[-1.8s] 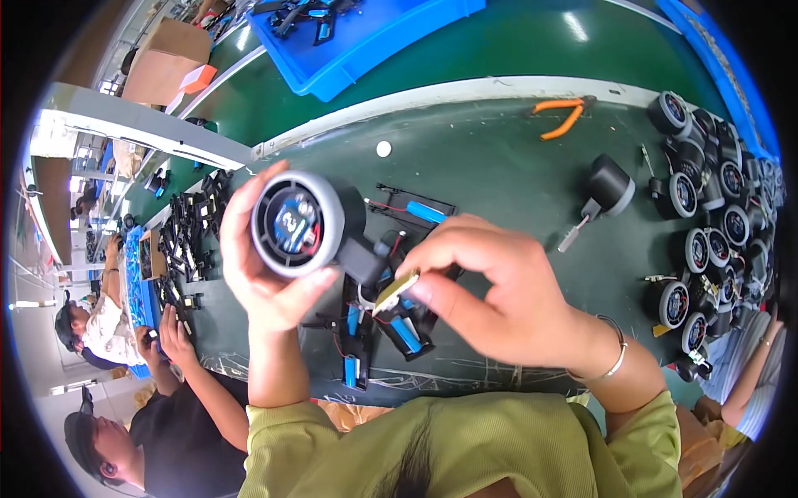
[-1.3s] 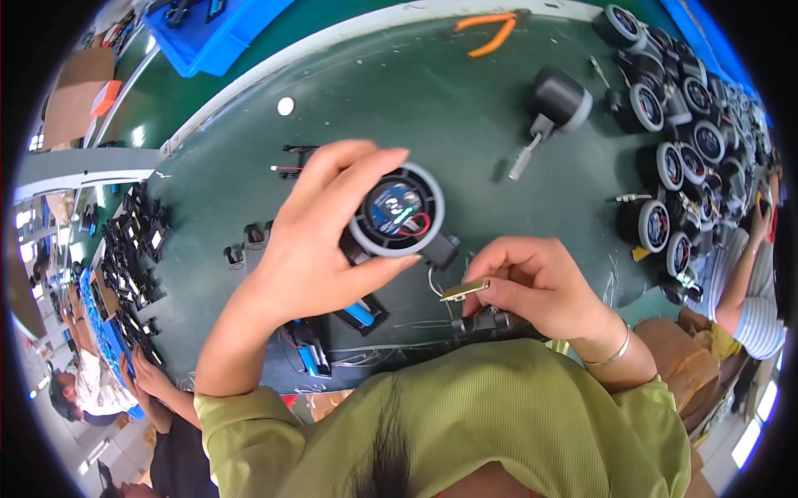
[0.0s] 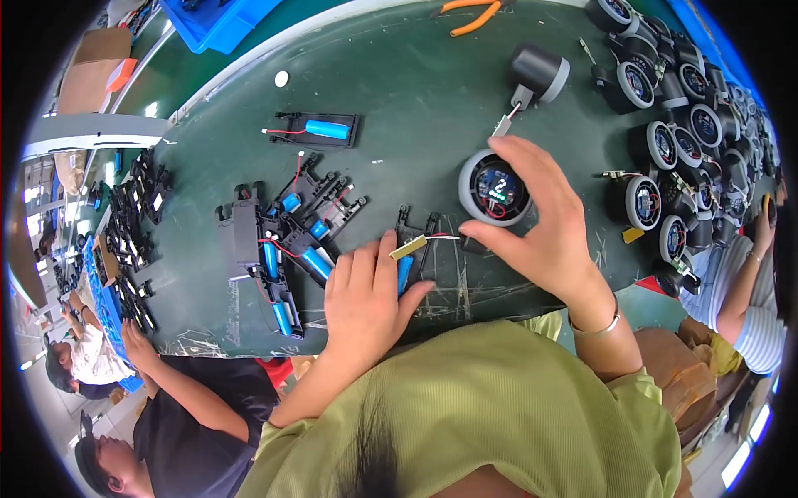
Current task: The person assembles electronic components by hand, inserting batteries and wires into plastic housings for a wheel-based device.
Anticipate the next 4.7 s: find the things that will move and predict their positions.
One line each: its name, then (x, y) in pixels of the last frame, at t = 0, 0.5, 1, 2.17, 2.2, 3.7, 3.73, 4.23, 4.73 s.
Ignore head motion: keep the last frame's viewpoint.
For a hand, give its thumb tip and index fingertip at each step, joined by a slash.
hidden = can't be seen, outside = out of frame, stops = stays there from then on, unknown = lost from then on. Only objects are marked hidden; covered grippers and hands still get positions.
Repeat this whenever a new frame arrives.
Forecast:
black round fan head with grey rim: (495, 188) (573, 216) (519, 197) (149, 75) stops
black housing with blue battery: (410, 253) (432, 293) (407, 287) (190, 84) (187, 86) (160, 111) stops
black round fan head with grey rim: (539, 72) (539, 72) (539, 72) (539, 72) (539, 72) (508, 140) (509, 141) (515, 140) (515, 146)
black housing with blue battery: (317, 128) (317, 128) (317, 128) (317, 128) (317, 128) (555, 202) (554, 202) (548, 188) (546, 180)
left hand: (418, 281)/(389, 230) (414, 314)/(417, 258) (391, 319)/(398, 271) (177, 85)/(166, 89) (182, 87)/(168, 87) (490, 186)/(492, 176) (491, 186)/(494, 175) (497, 206)/(505, 185) (496, 209)/(500, 190)
right hand: (473, 221)/(495, 143) (547, 251)/(581, 160) (484, 257)/(536, 151) (259, 102)/(271, 88) (275, 113)/(287, 97) (530, 203)/(531, 195) (529, 203)/(530, 195) (527, 207)/(531, 201) (525, 217)/(534, 207)

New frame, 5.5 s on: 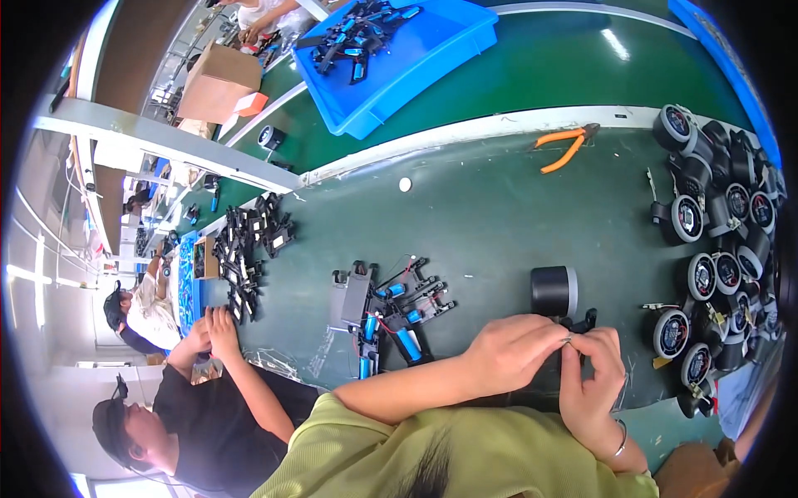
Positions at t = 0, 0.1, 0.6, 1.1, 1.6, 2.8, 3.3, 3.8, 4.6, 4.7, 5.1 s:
black round fan head with grey rim: (554, 291) (549, 290) (554, 290) (559, 297) (541, 348) hidden hidden hidden hidden hidden hidden
black housing with blue battery: (583, 326) (581, 323) (585, 321) (592, 331) (589, 360) hidden hidden hidden hidden hidden hidden
black round fan head with grey rim: (667, 332) (667, 332) (667, 332) (667, 332) (667, 332) (667, 332) (667, 332) (667, 332) (559, 274) (538, 259) (543, 244)
black housing with blue battery: (407, 341) (407, 341) (407, 341) (407, 341) (407, 341) (407, 341) (402, 346) (530, 353) (571, 363) (580, 355) (615, 336)
left hand: (554, 339)/(561, 329) (554, 340)/(561, 330) (547, 352)/(562, 340) (552, 324)/(553, 255) (528, 375)/(533, 297) (293, 118)/(301, 120) (338, 209)/(341, 194) (503, 263)/(516, 239) (548, 305)/(578, 280) (535, 303)/(556, 289) (561, 302)/(573, 292)
right hand: (567, 348)/(569, 341) (565, 350)/(568, 344) (567, 348)/(571, 345) (579, 356)/(580, 350) (577, 397)/(577, 388) (428, 283)/(425, 275) (392, 336)/(389, 329) (535, 362)/(531, 357) (576, 377)/(576, 371) (579, 372)/(580, 367) (609, 338)/(611, 333)

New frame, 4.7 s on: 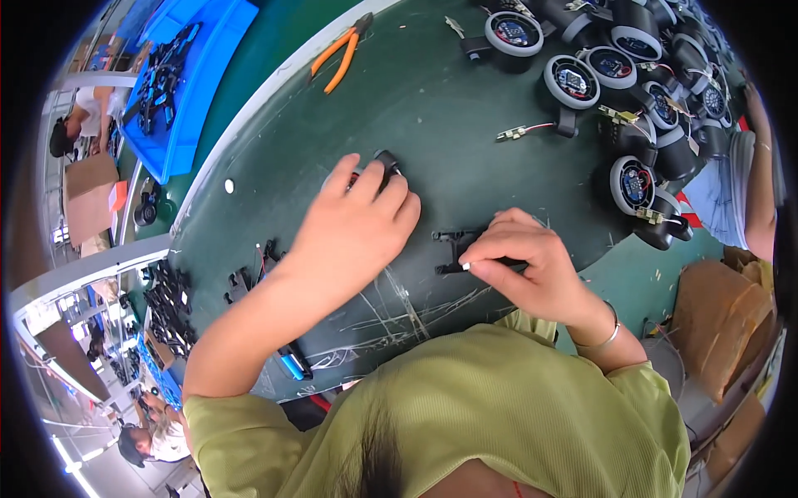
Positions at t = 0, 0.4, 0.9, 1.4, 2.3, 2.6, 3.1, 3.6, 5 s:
black round fan head with grey rim: (359, 179) (343, 164) (362, 194) (372, 188) (380, 196) (382, 198) (382, 197) (381, 203) (240, 264)
black housing with blue battery: (466, 250) (498, 209) (432, 194) (443, 193) (434, 220) (437, 221) (434, 224) (460, 261) (438, 244)
left hand: (385, 222)/(402, 196) (407, 207)/(413, 189) (389, 229)/(396, 222) (409, 225)/(413, 220) (417, 242)/(417, 239) (421, 242)/(420, 239) (422, 244)/(421, 241) (428, 247)/(423, 241) (353, 263)/(322, 192)
right hand: (473, 270)/(468, 264) (488, 214)/(484, 208) (444, 218)/(436, 215) (447, 221)/(443, 217) (445, 241)/(439, 237) (450, 242)/(445, 238) (443, 250)/(439, 244) (441, 262)/(436, 253) (442, 266)/(426, 257)

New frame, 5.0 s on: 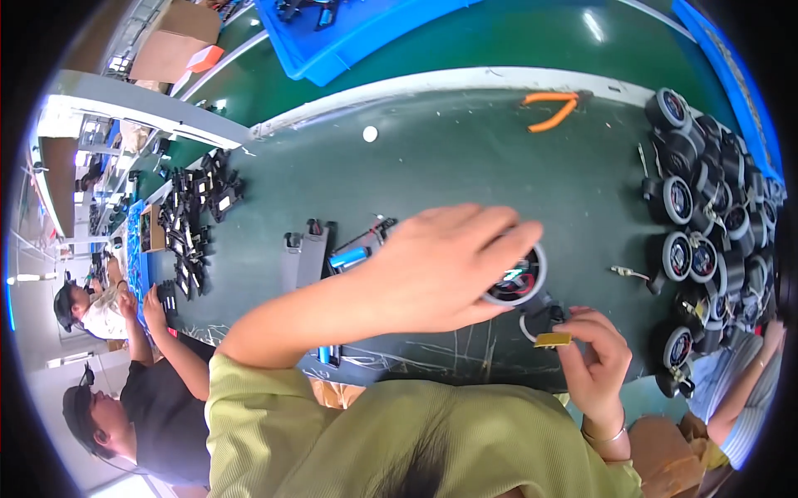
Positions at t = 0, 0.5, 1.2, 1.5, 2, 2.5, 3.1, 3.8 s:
black round fan head with grey rim: (512, 271) (244, 96) (164, 163) (164, 163) hidden hidden hidden hidden
black housing with blue battery: (567, 321) (298, 117) hidden hidden hidden hidden hidden hidden
black round fan head with grey rim: (672, 256) (672, 256) (672, 256) (672, 256) (672, 256) (667, 251) (575, 293) (566, 295)
black housing with blue battery: (355, 253) (355, 253) (355, 253) (363, 252) (538, 270) (563, 360) (577, 353) (578, 325)
left hand: (496, 299)/(529, 228) (262, 75)/(264, 83) (278, 157)/(283, 131) (337, 297)/(325, 247) (433, 254)/(447, 219) (609, 268)/(609, 255) (559, 325)/(580, 319) (556, 324)/(567, 324)
right hand: (560, 339)/(559, 328) (351, 201)/(336, 178) (434, 267)/(428, 254) (391, 221)/(400, 214) (545, 279)/(542, 268) (558, 337)/(557, 331) (578, 333)/(596, 314) (561, 333)/(577, 320)

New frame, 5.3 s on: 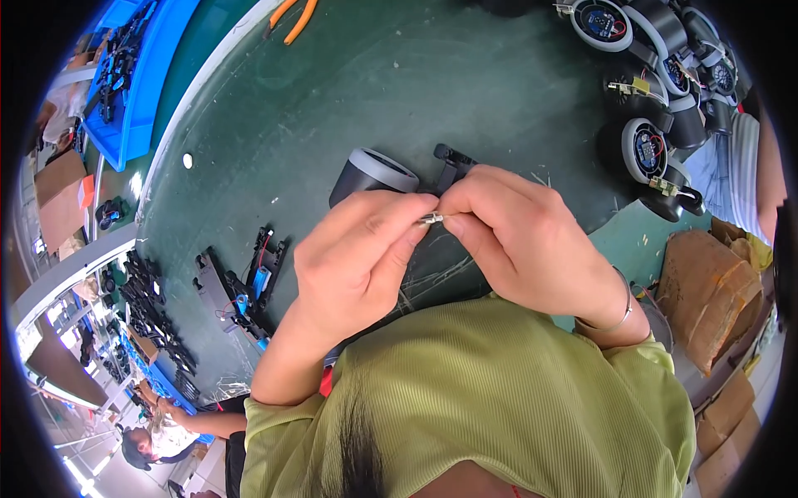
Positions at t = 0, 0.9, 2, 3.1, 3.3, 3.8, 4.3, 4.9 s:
black round fan head with grey rim: (373, 179) (369, 184) (365, 197) hidden hidden (124, 208) stops
black housing with blue battery: (456, 172) (466, 193) (465, 198) hidden hidden (112, 194) (112, 194) hidden
black housing with blue battery: (262, 271) (262, 271) (262, 271) (262, 271) (262, 271) (299, 236) (370, 175) (470, 220)
left hand: (418, 223)/(427, 194) (416, 240)/(435, 204) (382, 234)/(322, 144) (116, 178)/(111, 193) (108, 183)/(102, 192) (301, 257)/(280, 229) (366, 193)/(354, 193) (454, 213)/(456, 203)
right hand: (459, 216)/(463, 212) (450, 239)/(442, 222) (465, 242)/(447, 230) (286, 270)/(248, 244) (296, 262)/(260, 238) (329, 209)/(309, 190) (406, 184)/(412, 171) (461, 187)/(460, 178)

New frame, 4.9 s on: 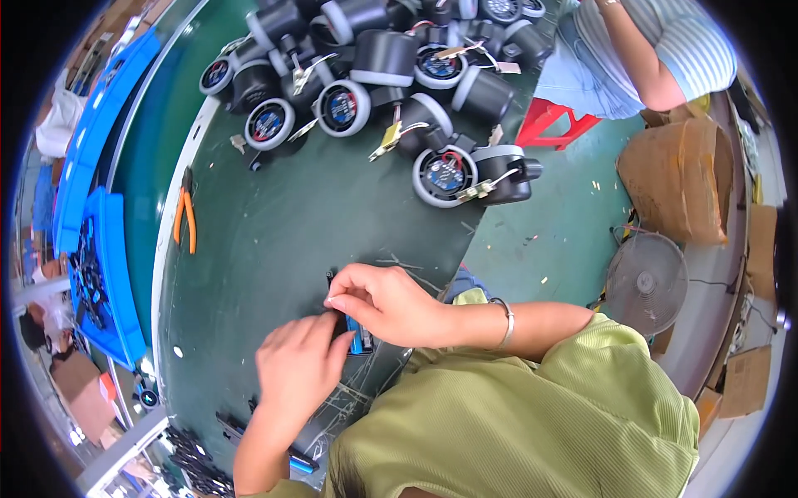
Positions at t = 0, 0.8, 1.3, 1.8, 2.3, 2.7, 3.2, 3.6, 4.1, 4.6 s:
black housing with blue battery: (353, 324) (353, 338) (356, 332) (347, 330) (337, 322) (324, 323) (268, 304) (267, 314) (280, 318) (285, 317)
black round fan head with grey rim: (503, 174) (387, 184) (286, 258) (246, 305) (236, 309) (237, 311) (277, 359) (289, 370) stops
black round fan head with grey rim: (445, 176) (320, 185) (247, 225) stops
left hand: (337, 327)/(331, 321) (425, 211)/(414, 176) (296, 294)/(300, 267) (263, 330)/(230, 291) (206, 355)/(192, 337) (219, 264)/(225, 274) (268, 338)/(265, 316) (291, 367)/(266, 329) (286, 364)/(265, 345) (287, 364)/(264, 350)
right hand: (334, 306)/(334, 298) (356, 335)/(343, 332) (372, 340)/(366, 338) (362, 334)/(354, 330) (359, 320)/(347, 320) (344, 323)/(331, 321) (282, 323)/(277, 321) (289, 332)/(281, 332) (299, 344)/(288, 346) (307, 342)/(292, 343)

